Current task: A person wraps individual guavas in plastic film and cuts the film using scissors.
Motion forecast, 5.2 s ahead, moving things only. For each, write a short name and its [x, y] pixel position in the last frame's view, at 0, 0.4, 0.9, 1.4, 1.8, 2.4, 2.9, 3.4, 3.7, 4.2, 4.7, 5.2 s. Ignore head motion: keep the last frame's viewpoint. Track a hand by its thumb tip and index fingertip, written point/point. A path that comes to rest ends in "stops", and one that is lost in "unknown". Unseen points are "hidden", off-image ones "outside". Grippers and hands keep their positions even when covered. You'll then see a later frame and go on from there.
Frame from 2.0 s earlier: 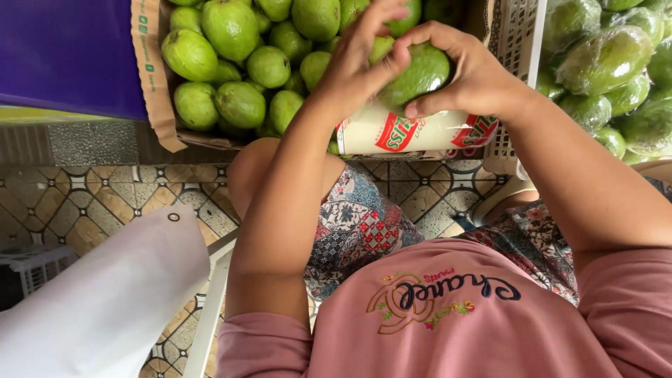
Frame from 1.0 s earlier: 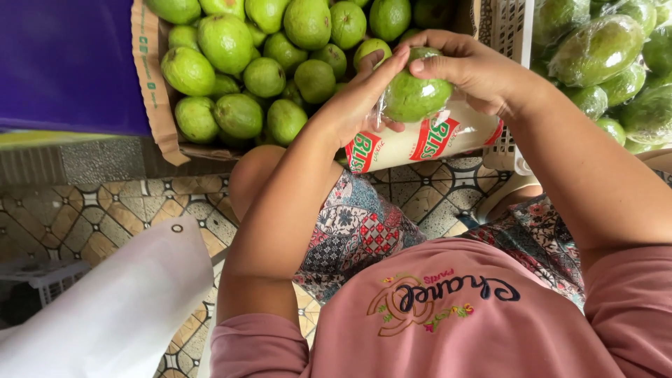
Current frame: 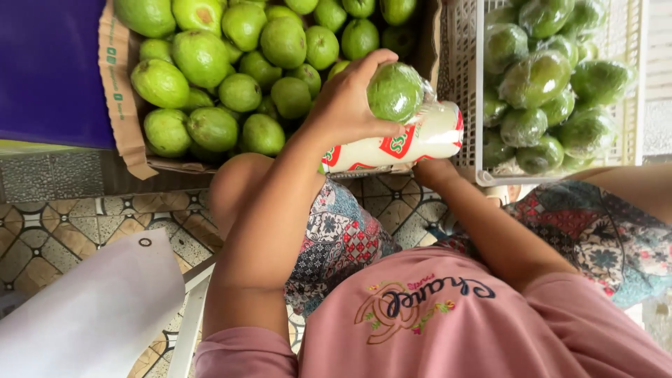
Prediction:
large green guava: [395, 92] [396, 90] [396, 90] [401, 85] [402, 81] [401, 71] [391, 66] [411, 64] [416, 55] [429, 61] outside hidden
roll of plastic film with red labels: [393, 141] [393, 141] [393, 141] [393, 141] [393, 141] [393, 141] [393, 141] [393, 141] [393, 141] [393, 141] [401, 115] [393, 115]
blue-handled scissors: hidden hidden [433, 191] [532, 120] [452, 114] [397, 121] [371, 120] [426, 95] [490, 65] [460, 29] [670, 11] [629, 39]
left hand: [397, 130]/[395, 57] [396, 130]/[395, 57] [397, 128]/[394, 59] [400, 125]/[392, 64] [400, 121]/[391, 56] [397, 112]/[380, 70] [398, 99]/[378, 59] [393, 71]/[402, 57] [412, 60]/[408, 52] [409, 71]/[399, 46] [425, 129]/[440, 86] [366, 141]/[421, 103]
right hand: [435, 169]/[435, 159] [431, 151]/[424, 149] [432, 197]/[425, 201] [550, 166]/[549, 115] [487, 139]/[461, 108] [426, 140]/[411, 116] [385, 132]/[385, 114] [416, 89]/[422, 77] [427, 85]/[502, 28] [415, 94]/[458, 21] [625, 37]/outside [601, 43]/[659, 39]

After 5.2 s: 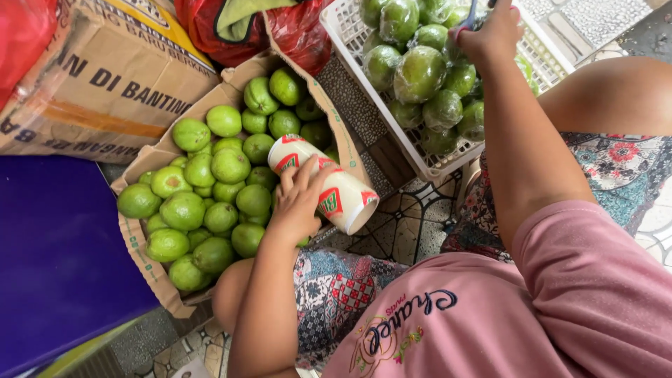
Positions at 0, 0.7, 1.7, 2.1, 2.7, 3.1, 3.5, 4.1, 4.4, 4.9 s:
small round green guava: [254, 201] [254, 201] [254, 201] [254, 201] [254, 201] [254, 201] [254, 201] [254, 201] [251, 210] [249, 188]
roll of plastic film with red labels: [322, 184] [321, 208] [332, 213] [329, 218] [321, 222] [325, 218] [317, 228] [313, 227] [317, 233] [318, 230]
blue-handled scissors: [471, 15] [369, 164] [373, 163] [361, 163] [365, 159] [371, 152] [357, 156] [266, 146] [229, 210] [222, 188]
left hand: [311, 216]/[331, 167] [345, 227]/[309, 181] [336, 185]/[328, 182] [339, 210]/[320, 195] [323, 215]/[315, 212] [314, 226]/[310, 219] [329, 229]/[319, 214] [320, 224]/[331, 218] [323, 233]/[336, 226] [325, 230]/[335, 223]
right hand: [453, 30]/outside [353, 211]/[361, 179] [361, 197]/[361, 173] [359, 191]/[350, 175] [351, 196]/[359, 175] [353, 185]/[364, 169] [344, 189]/[353, 172] [284, 172]/[255, 150] [255, 224]/[226, 203] [249, 212]/[220, 187]

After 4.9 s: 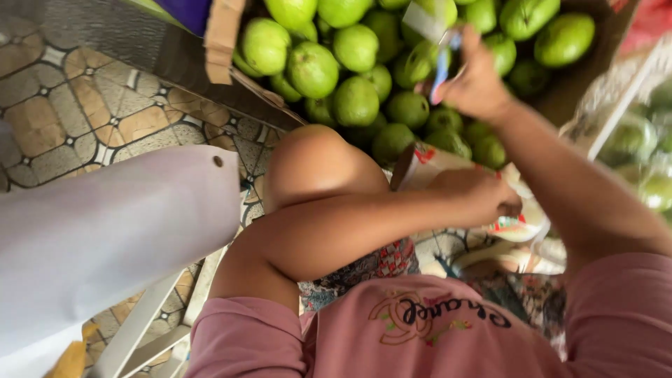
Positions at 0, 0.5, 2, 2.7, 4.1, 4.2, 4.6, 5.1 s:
small round green guava: [428, 65] [503, 156] [497, 190] [479, 186] [515, 165] stops
roll of plastic film with red labels: [470, 191] [493, 195] [487, 208] stops
blue-handled scissors: [445, 42] [548, 119] [613, 177] [607, 208] [576, 128] [564, 128] [629, 130] [574, 142]
left hand: [504, 211]/[509, 213] [538, 205]/[549, 201] [557, 192]/[533, 184] [541, 193]/[509, 184] [524, 210]/[543, 137] [519, 209]/[538, 139] [536, 196]/[520, 139] [566, 142]/[536, 179]
right hand: [424, 93]/[446, 38] [519, 165]/[516, 138] [552, 189]/[569, 181] [535, 216]/[579, 193] [539, 166]/[530, 134] [539, 164]/[527, 136] [571, 162]/[587, 129] [526, 201]/[544, 144]

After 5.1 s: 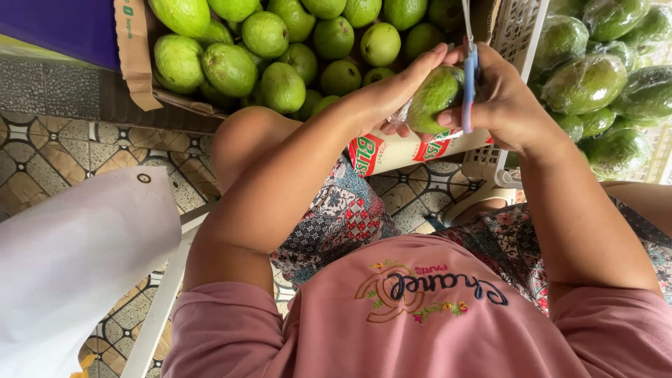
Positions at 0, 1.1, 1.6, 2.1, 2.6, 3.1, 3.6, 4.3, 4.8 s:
small round green guava: [437, 100] [447, 89] [455, 90] [455, 83] [458, 48] [438, 87] [451, 87] [553, 87] hidden
roll of plastic film with red labels: [420, 143] [420, 143] [420, 143] [420, 143] [420, 143] [420, 143] [420, 143] [405, 136] [392, 130]
blue-handled scissors: [470, 50] [588, 134] [485, 131] [439, 130] [367, 94] [556, 26] [520, 51] [586, 79] [614, 97]
left hand: [440, 48]/[454, 100] [438, 130]/[455, 63] [446, 133]/[462, 60] [452, 126]/[460, 55] [461, 91]/[461, 15] [449, 54]/[444, 76] [464, 83]/[439, 75] [447, 135]/[457, 90] [385, 162]/[426, 106]
right hand: [448, 124]/[447, 63] [605, 193]/[593, 118] [519, 172]/[491, 121] [465, 156]/[454, 136] [400, 134]/[401, 113] [510, 35]/[530, 26] [480, 92]/[494, 51] [539, 94]/[595, 65] [581, 104]/[651, 97]

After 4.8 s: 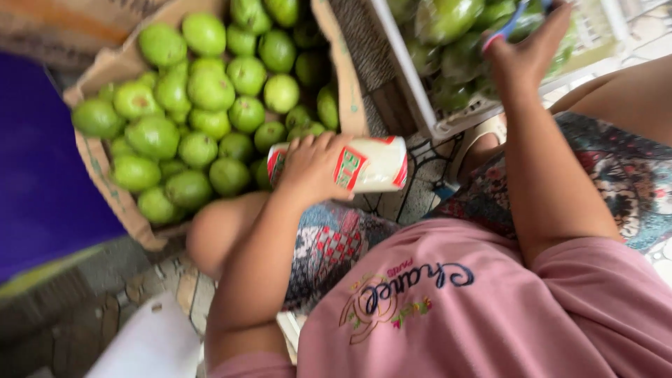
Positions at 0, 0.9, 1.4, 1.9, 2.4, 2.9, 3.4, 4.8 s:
oval green guava: [284, 8] [284, 8] [284, 8] [284, 8] outside [258, 32] [312, 98] [328, 128]
roll of plastic film with red labels: [338, 165] [322, 171] [323, 164] [331, 157] [330, 155] [336, 153] [304, 159] [330, 164]
blue-handled scissors: [519, 15] [347, 139] [337, 61] [267, 8] [280, 23] [255, 0] [297, 41] [295, 88]
left hand: [345, 196]/[348, 134] [352, 178]/[326, 134] [333, 147]/[328, 137] [345, 143]/[345, 142] [348, 147]/[349, 144] [342, 144]/[342, 146] [318, 149]/[315, 147] [320, 138]/[314, 141]
right hand: [496, 37]/outside [352, 142]/[348, 136] [340, 103]/[335, 82] [273, 46]/[254, 6] [309, 25]/[274, 4] [271, 45]/outside [314, 80]/[298, 68] [321, 128]/[307, 110]

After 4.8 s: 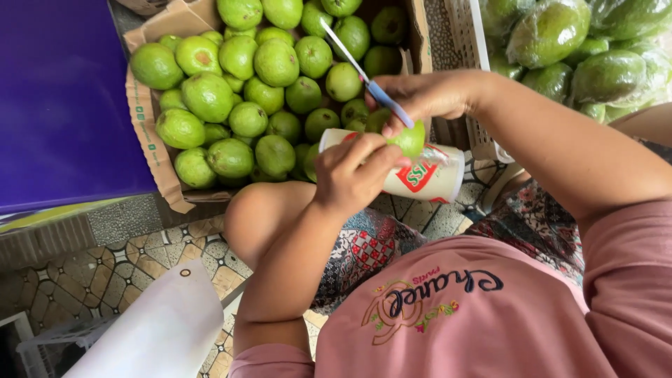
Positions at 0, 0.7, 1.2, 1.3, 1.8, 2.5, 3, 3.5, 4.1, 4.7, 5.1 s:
oval green guava: [397, 133] [391, 140] [388, 142] [389, 142] [397, 141] [393, 142] [372, 137] [359, 139] [375, 125] [375, 125] [386, 125]
blue-handled scissors: [371, 86] [414, 58] [447, 88] [453, 84] [458, 94] [394, 181] [373, 147] [350, 110] [372, 67] [398, 39] [385, 66]
left hand: [403, 149]/[398, 151] [400, 100]/[394, 111] [394, 100]/[405, 111] [394, 100]/[403, 111] [408, 101]/[409, 109] [403, 100]/[400, 108] [347, 82]/[367, 94] [315, 80]/[356, 83] [385, 158]/[367, 92] [373, 115]/[380, 112] [355, 103]/[384, 116]
right hand: [391, 133]/[375, 111] [398, 88]/[402, 90] [420, 115]/[427, 114] [420, 121]/[429, 109] [429, 128]/[445, 114] [389, 180]/[385, 145] [371, 172]/[370, 122] [372, 154]/[370, 102] [368, 114]/[365, 103] [381, 98]/[386, 71] [386, 124]/[385, 93]

